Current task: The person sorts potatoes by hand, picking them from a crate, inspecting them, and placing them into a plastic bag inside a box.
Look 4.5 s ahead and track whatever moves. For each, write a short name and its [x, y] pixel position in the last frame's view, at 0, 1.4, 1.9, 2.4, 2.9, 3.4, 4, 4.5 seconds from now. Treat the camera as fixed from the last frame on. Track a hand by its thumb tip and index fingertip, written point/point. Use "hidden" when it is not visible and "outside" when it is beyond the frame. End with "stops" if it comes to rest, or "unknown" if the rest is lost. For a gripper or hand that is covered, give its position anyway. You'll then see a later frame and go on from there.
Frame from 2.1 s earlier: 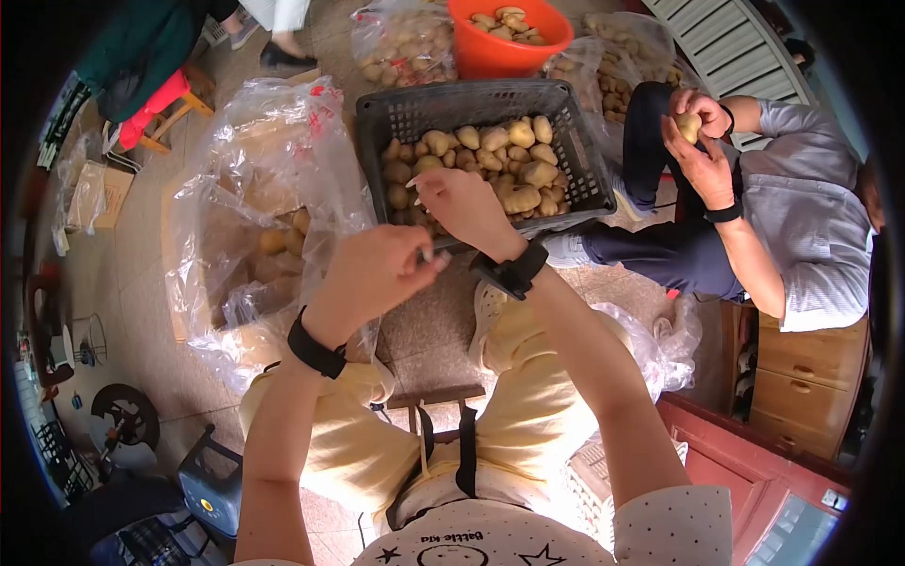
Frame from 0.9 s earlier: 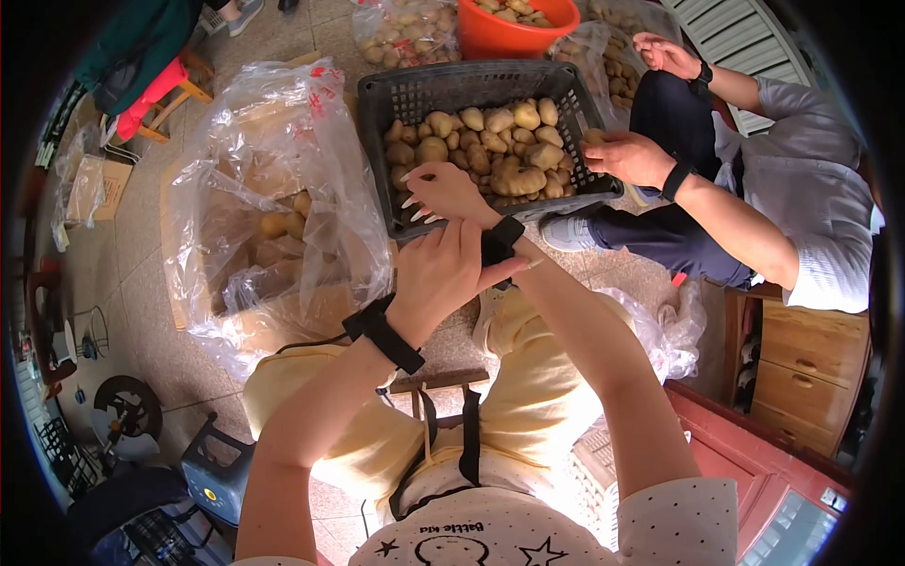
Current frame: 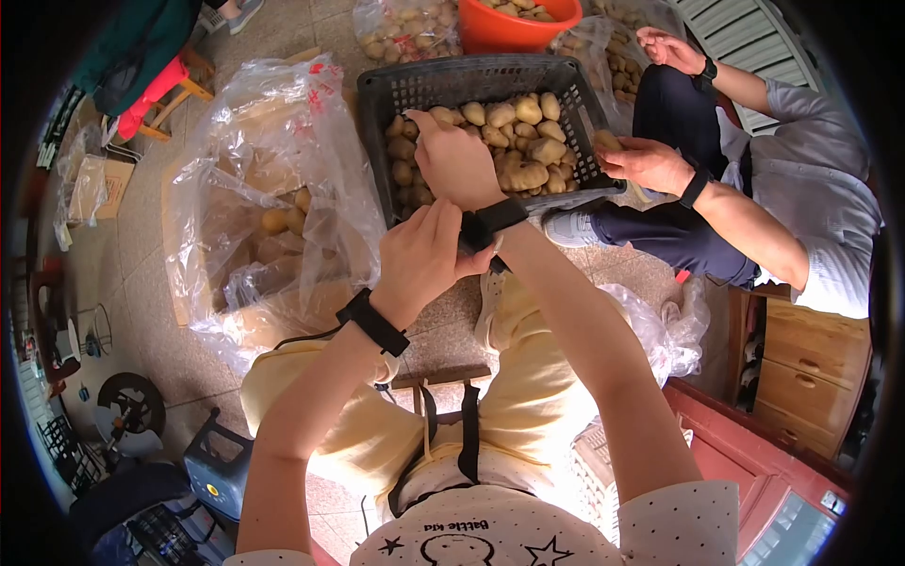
left hand: [488, 241]/[453, 218] [503, 261]/[470, 245] [488, 247]/[461, 237] [456, 225]/[436, 213] [503, 252]/[515, 249] [494, 244]/[523, 257] [500, 302]/[501, 286] [485, 295]/[457, 278]
right hand: [421, 142]/[410, 116] [399, 216]/[381, 192] [396, 221]/[388, 200] [432, 136]/[428, 112] [436, 132]/[433, 97] [445, 133]/[441, 94] [495, 123]/[489, 112] [480, 142]/[483, 144]

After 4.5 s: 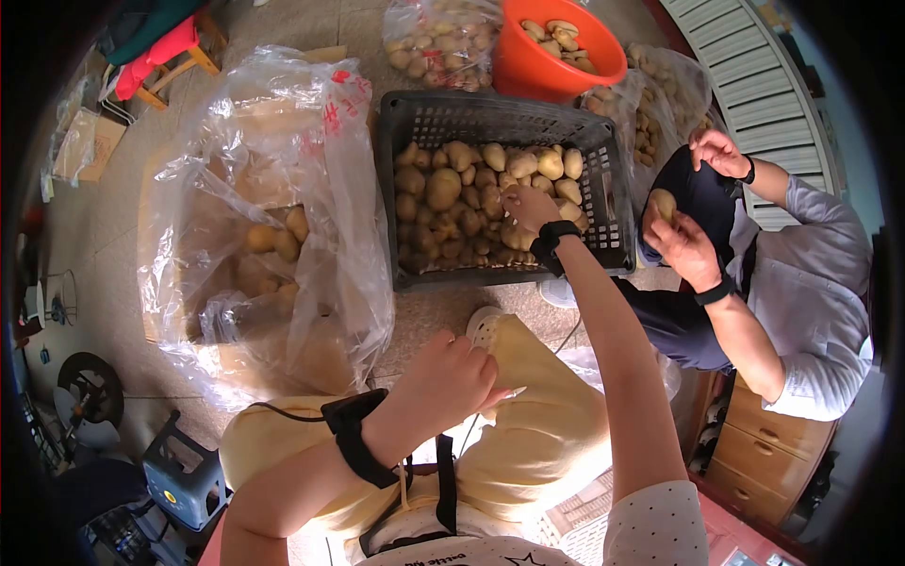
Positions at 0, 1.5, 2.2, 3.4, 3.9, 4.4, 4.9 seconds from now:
smooth oval yellow potato: hidden hidden [518, 197] [431, 344] [423, 359] [431, 350] [426, 349]
left hand: [500, 396]/[473, 374] [497, 407]/[456, 385] [497, 401]/[456, 382] [411, 359]/[404, 306] [426, 356]/[417, 310] [444, 391]/[441, 329] [434, 384]/[439, 310]
right hand: [505, 200]/[506, 200] [459, 202]/[464, 193] [505, 214]/[512, 185] [445, 315]/[443, 277] [423, 340]/[421, 304] [431, 341]/[419, 306] [448, 326]/[423, 313]

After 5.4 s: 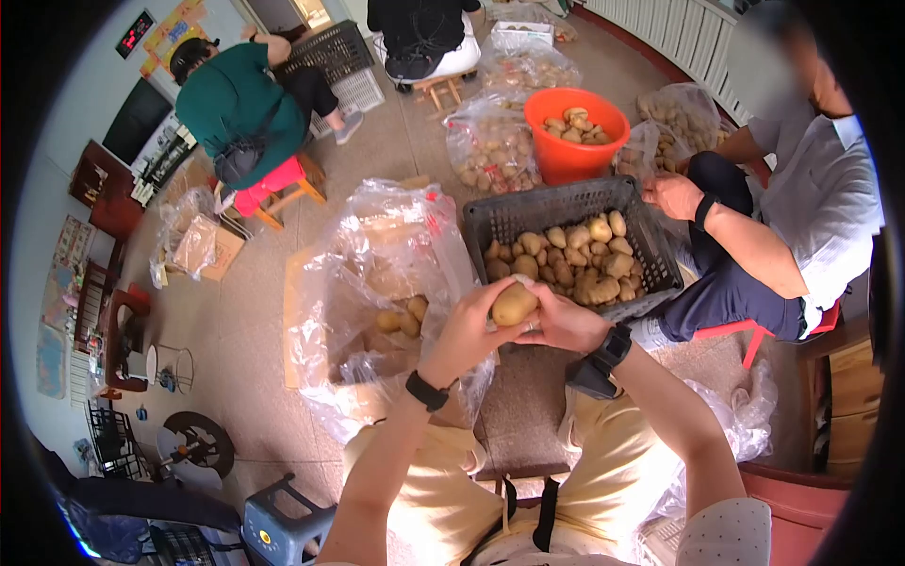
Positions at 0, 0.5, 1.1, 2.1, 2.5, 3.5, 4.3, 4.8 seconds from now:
smooth oval yellow potato: [513, 304] [480, 283] [405, 300] hidden hidden [399, 353] stops
left hand: [521, 324]/[513, 278] [499, 290]/[473, 259] [413, 300]/[402, 297] [392, 321]/[377, 326] [489, 313]/[476, 310] [496, 332]/[483, 328] [471, 336]/[463, 319] [477, 340]/[469, 322]
right hand: [527, 281]/[504, 300] [520, 273]/[501, 289] [524, 278]/[525, 270] [569, 239]/[552, 250] [557, 288]/[561, 298] [558, 242]/[565, 231] [559, 244]/[564, 227] [563, 238]/[572, 230]

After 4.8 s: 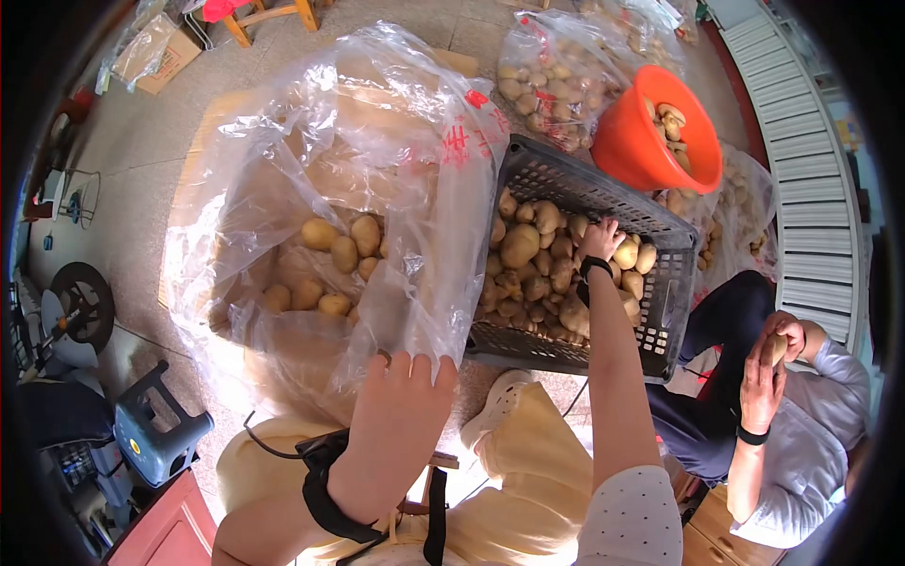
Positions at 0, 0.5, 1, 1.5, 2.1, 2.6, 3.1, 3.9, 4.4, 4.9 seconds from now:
large yellow potato: [608, 238] [602, 237] [572, 255] [574, 384] [552, 392] [551, 390] [554, 374] [366, 271] [332, 261] [310, 255]
left hand: [439, 403]/[438, 367] [437, 400]/[433, 367] [467, 401]/[461, 383] [491, 387]/[483, 368] [508, 402]/[527, 339] [539, 450]/[572, 360] [564, 461]/[585, 358] [397, 309]/[356, 252] [331, 291]/[290, 265] [338, 222]/[341, 232]
right hand: [576, 234]/[592, 232] [575, 234]/[594, 223] [560, 275]/[583, 259] [576, 411]/[580, 368] [569, 417]/[559, 360] [591, 444]/[555, 385] [605, 434]/[535, 396] [581, 400]/[521, 396] [576, 399]/[521, 389] [547, 404]/[516, 389]

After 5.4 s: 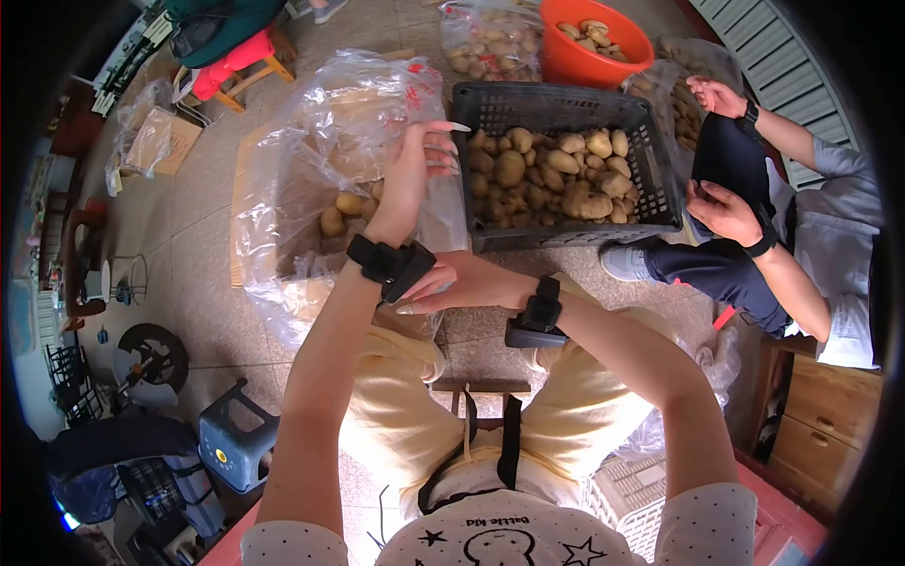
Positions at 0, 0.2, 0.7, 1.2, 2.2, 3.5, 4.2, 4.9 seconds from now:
large brownish potato: [570, 143] [570, 143] [570, 143] [570, 143] [569, 141] [490, 215] [478, 210] [471, 224]
left hand: [421, 123]/[450, 128] [446, 131]/[470, 138] [497, 183]/[494, 168] [478, 193]/[467, 194] [472, 204]/[464, 198] [486, 252]/[504, 171] [490, 226]/[468, 217] [483, 198]/[481, 224]
right hand: [412, 306]/[400, 281] [412, 296]/[402, 279] [429, 287]/[416, 265] [534, 194]/[528, 185] [561, 160]/[559, 153] [498, 192]/[476, 200] [512, 180]/[482, 244] [477, 265]/[474, 179]

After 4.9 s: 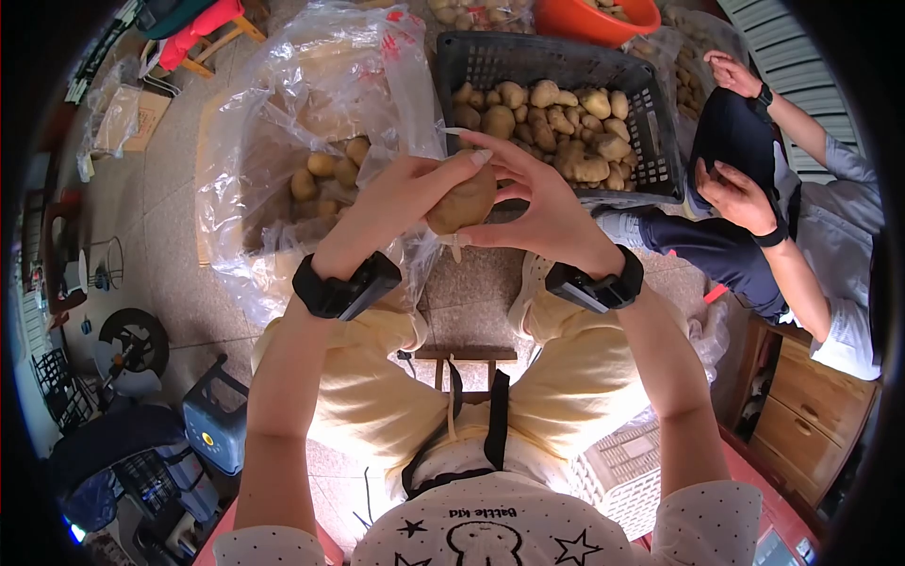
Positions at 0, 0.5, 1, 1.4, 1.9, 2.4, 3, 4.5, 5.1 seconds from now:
large brownish potato: [460, 192] [465, 180] [352, 148] hidden hidden hidden [323, 189] stops
left hand: [475, 161]/[470, 189] [450, 142]/[476, 161] [369, 126]/[372, 135] [323, 181]/[301, 159] [321, 194]/[317, 183] [401, 124]/[389, 117] [450, 157]/[439, 148] [435, 163]/[430, 142] [439, 164]/[434, 145]
right hand: [467, 241]/[464, 137] [464, 233]/[467, 131] [462, 199]/[474, 99] [455, 197]/[460, 117] [485, 183]/[488, 121] [485, 191]/[479, 181] [493, 211]/[495, 206] [534, 95]/[561, 87] [530, 96]/[561, 90]

